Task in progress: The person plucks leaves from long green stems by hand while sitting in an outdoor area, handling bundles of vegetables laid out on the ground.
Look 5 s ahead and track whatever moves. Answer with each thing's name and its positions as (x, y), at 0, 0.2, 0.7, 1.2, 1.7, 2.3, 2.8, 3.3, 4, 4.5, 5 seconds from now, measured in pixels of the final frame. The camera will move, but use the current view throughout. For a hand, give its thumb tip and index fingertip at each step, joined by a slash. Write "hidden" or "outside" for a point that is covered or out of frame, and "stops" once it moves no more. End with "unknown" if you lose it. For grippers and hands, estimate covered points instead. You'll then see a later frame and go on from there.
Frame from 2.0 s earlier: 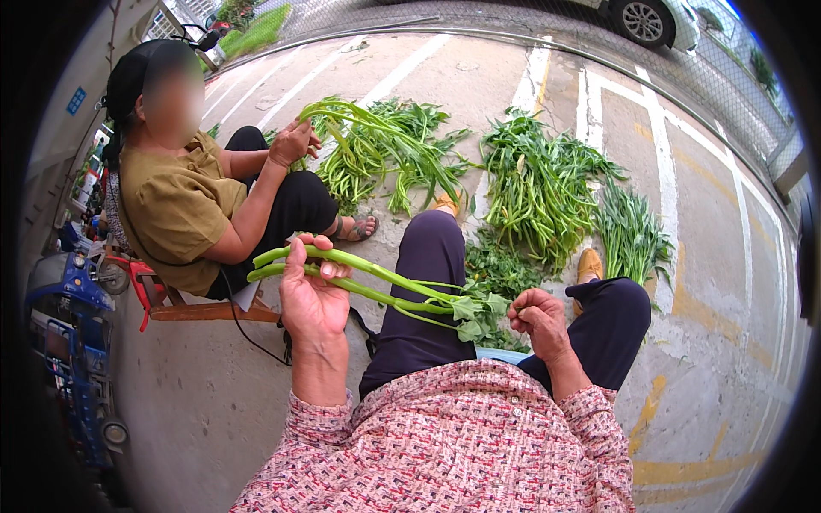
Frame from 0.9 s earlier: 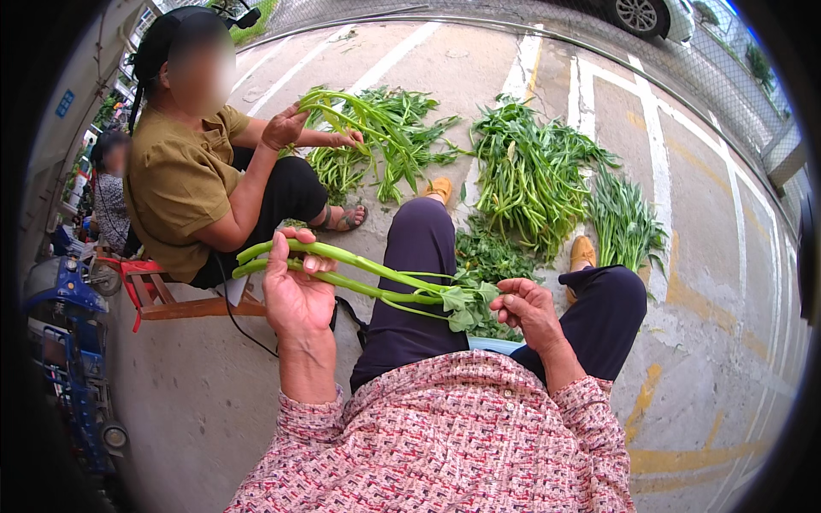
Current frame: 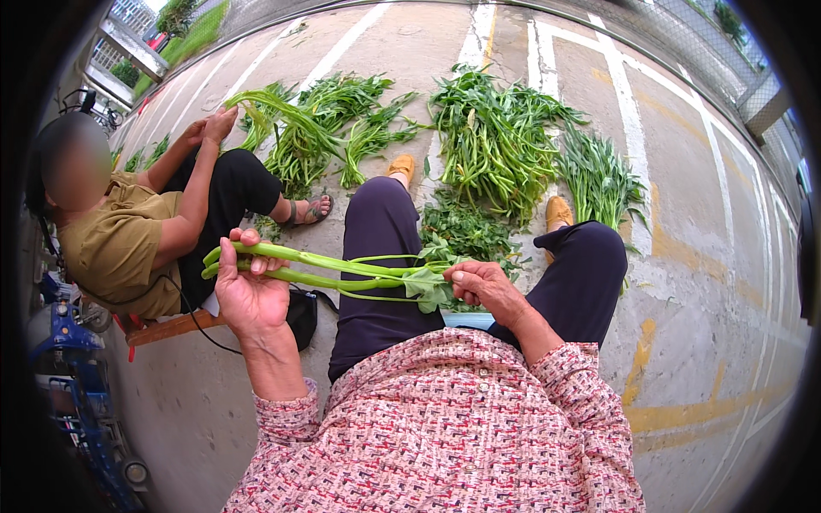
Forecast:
bunch of two leafy green stems: (336, 273) (339, 274) (337, 275) (314, 267) (326, 274) (331, 273) (332, 275) (334, 275) (332, 274) (331, 272) (334, 267)
right hand: (456, 274)/(446, 278) (452, 274)/(446, 285) (447, 292)/(442, 293) (447, 293)/(448, 300) (452, 285)/(453, 294) (466, 282)/(462, 278) (465, 279)/(459, 283) (436, 289)/(431, 292) (455, 277)/(445, 288) (473, 275)/(460, 270) (448, 282)/(441, 297)

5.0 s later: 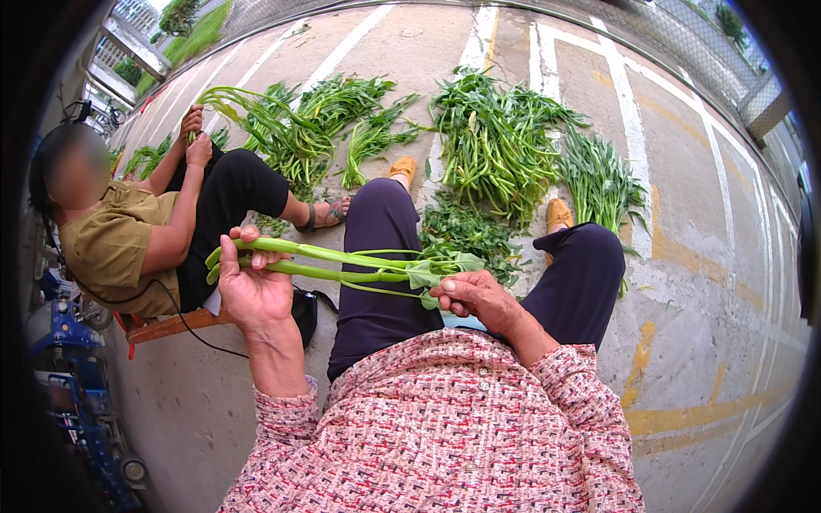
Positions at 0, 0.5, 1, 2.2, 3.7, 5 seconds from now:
left hand: (221, 237)/(234, 231) (238, 235)/(253, 231) (220, 238)/(232, 233) (233, 234)/(247, 232) (237, 229)/(251, 224) (247, 228)/(264, 226)
right hand: (447, 282)/(439, 297) (446, 284)/(451, 295) (457, 279)/(455, 284) (451, 277)/(451, 287) (446, 296)/(448, 302) (447, 284)/(448, 297)

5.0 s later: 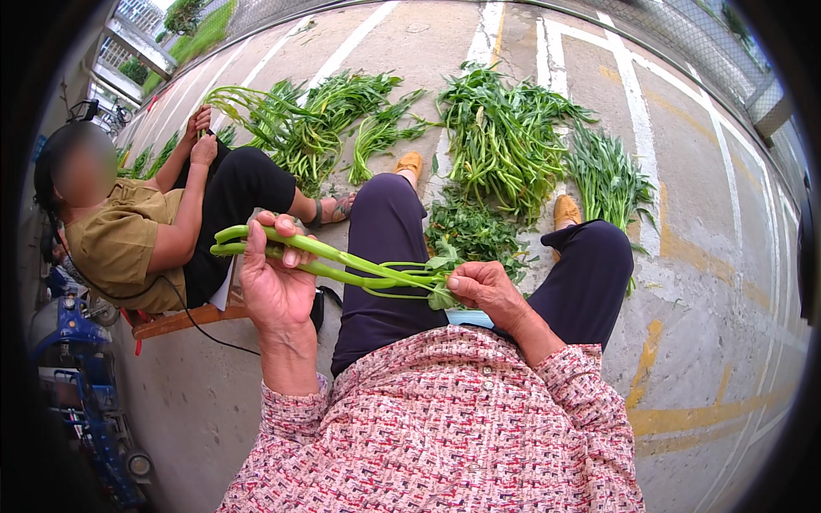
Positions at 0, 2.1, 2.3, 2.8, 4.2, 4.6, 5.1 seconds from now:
left hand: (251, 223)/(268, 220) (244, 232)/(260, 226) (229, 233)/(245, 227) (247, 228)/(265, 223) (265, 225)/(280, 222) (274, 225)/(291, 221) (286, 230)/(304, 226)
right hand: (452, 280)/(453, 293) (473, 266)/(470, 255) (482, 254)/(475, 258) (461, 275)/(447, 271) (453, 277)/(444, 280) (444, 294)/(437, 289) (452, 285)/(447, 290)

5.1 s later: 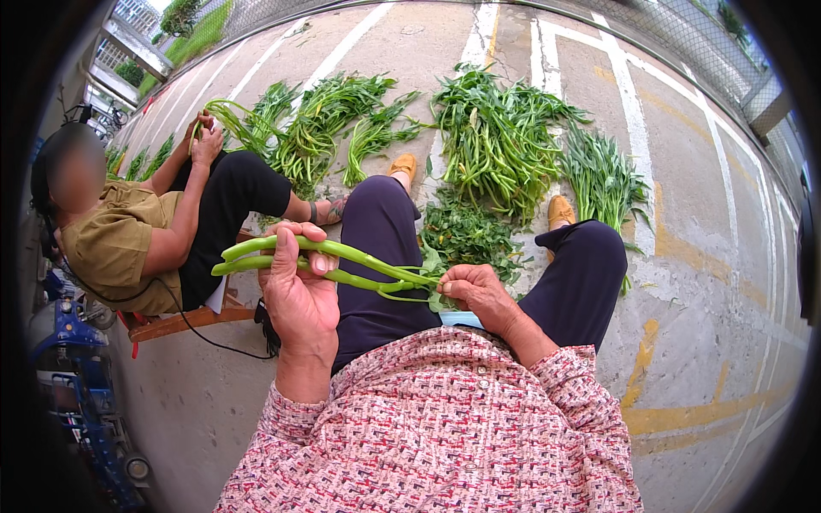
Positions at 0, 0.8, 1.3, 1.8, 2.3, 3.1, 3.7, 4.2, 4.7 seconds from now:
left hand: (279, 232)/(296, 228) (284, 227)/(301, 225) (298, 237)/(315, 234) (292, 230)/(309, 227) (314, 243)/(323, 241) (311, 235)/(326, 231) (320, 228)/(329, 226) (334, 243)/(343, 237) (336, 235)/(348, 232)

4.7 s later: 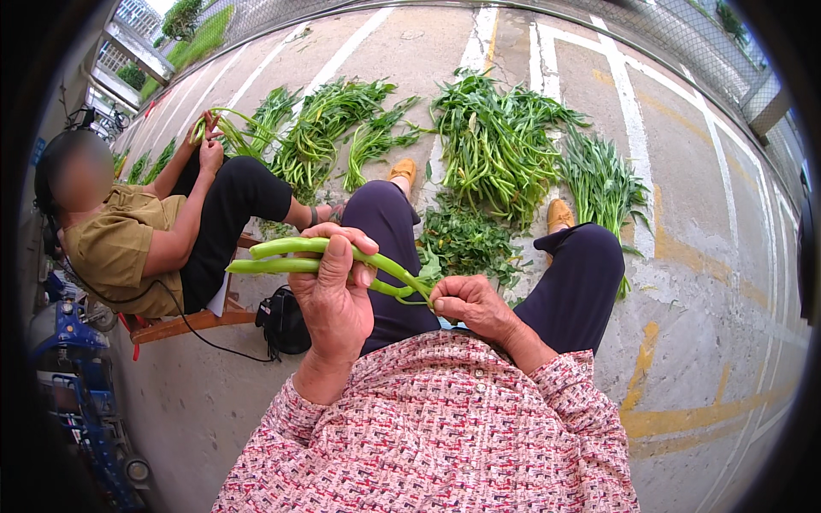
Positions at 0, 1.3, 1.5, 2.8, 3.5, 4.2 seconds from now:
left hand: (334, 239)/(346, 236) (320, 246)/(328, 241) (321, 240)/(331, 236) (357, 244)/(359, 241) (365, 243)/(367, 238) (361, 249)/(369, 248)
right hand: (435, 304)/(435, 310) (439, 300)/(430, 301) (440, 297)/(430, 302) (438, 298)/(436, 306) (437, 300)/(431, 305) (452, 281)/(449, 287)

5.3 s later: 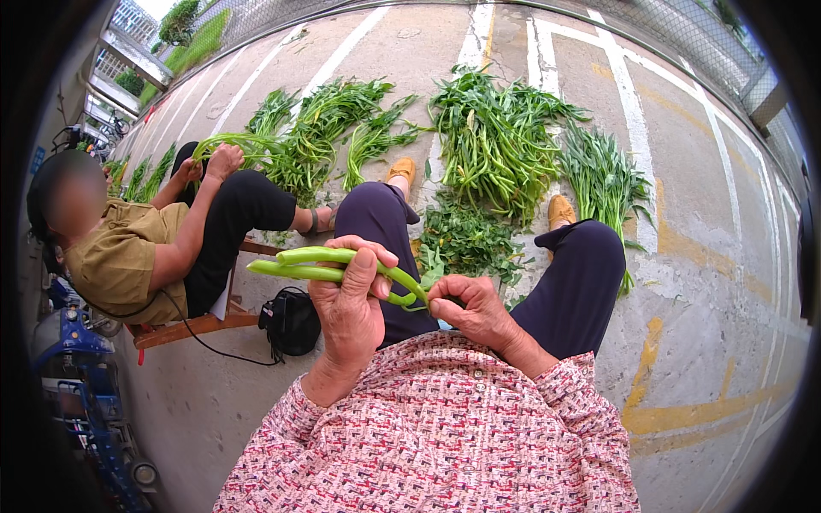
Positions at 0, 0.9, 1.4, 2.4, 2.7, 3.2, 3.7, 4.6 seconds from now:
bunch of two leafy green stems: (354, 267) (355, 264) (347, 256) (362, 247) (355, 246) (354, 245) (363, 257) (365, 254)
left hand: (362, 251)/(367, 248) (362, 246)/(366, 246) (346, 239)/(351, 236) (357, 227)/(361, 226) (355, 224)/(363, 229) (350, 229)/(360, 232) (367, 245)/(372, 245) (374, 244)/(381, 246)
right hand: (434, 302)/(431, 302) (438, 297)/(437, 299) (462, 276)/(456, 273) (437, 284)/(438, 288) (448, 271)/(447, 277) (441, 274)/(436, 276) (445, 278)/(446, 284) (442, 288)/(443, 291)

